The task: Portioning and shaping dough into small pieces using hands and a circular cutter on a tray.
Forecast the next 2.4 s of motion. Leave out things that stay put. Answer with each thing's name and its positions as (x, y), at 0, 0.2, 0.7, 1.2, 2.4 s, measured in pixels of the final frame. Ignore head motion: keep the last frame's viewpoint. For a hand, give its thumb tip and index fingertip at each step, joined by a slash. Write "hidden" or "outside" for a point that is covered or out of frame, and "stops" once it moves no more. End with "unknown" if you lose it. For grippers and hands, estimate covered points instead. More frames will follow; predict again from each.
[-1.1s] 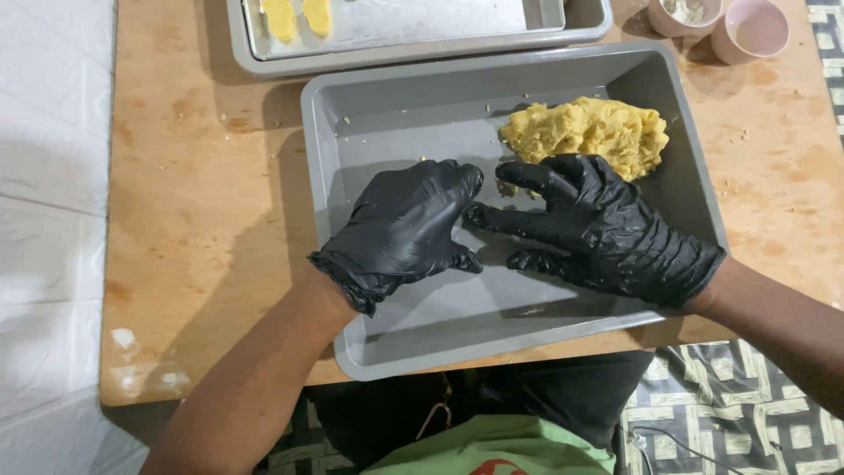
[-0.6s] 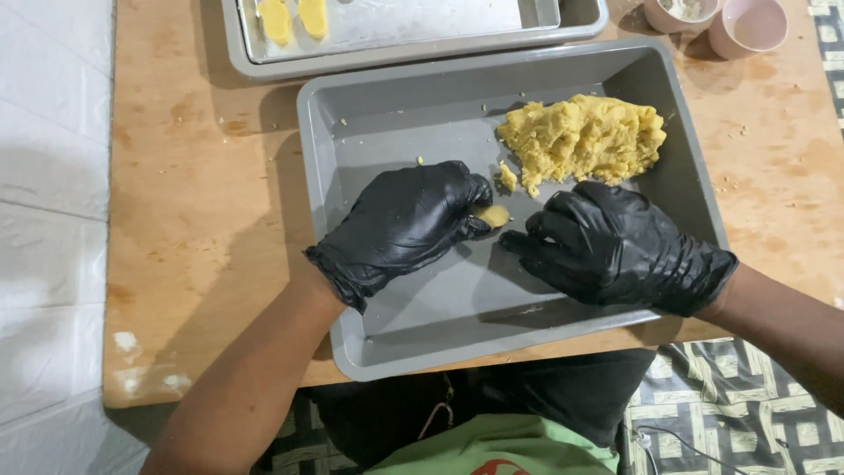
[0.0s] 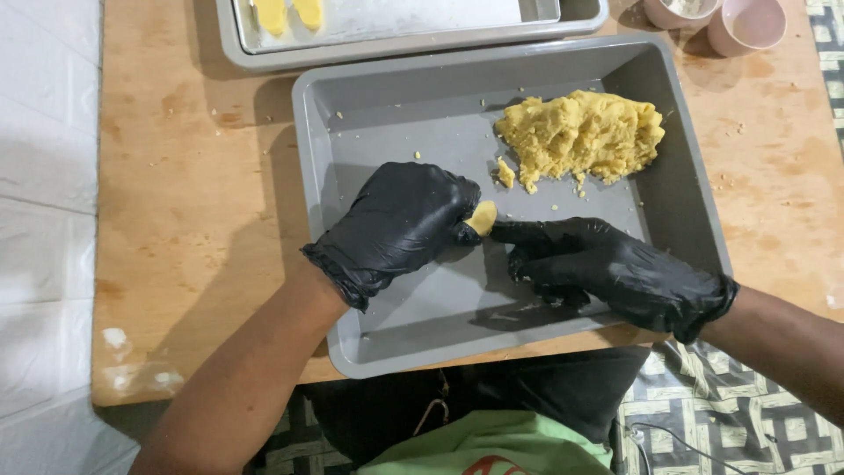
left hand: (470, 228)/(453, 221) (464, 222)/(454, 225) (463, 221)/(455, 216) (463, 204)/(450, 219) (490, 217)/(473, 199)
right hand: (530, 269)/(491, 230) (530, 264)/(494, 234) (529, 264)/(493, 246) (585, 265)/(520, 230) (530, 222)/(503, 179)

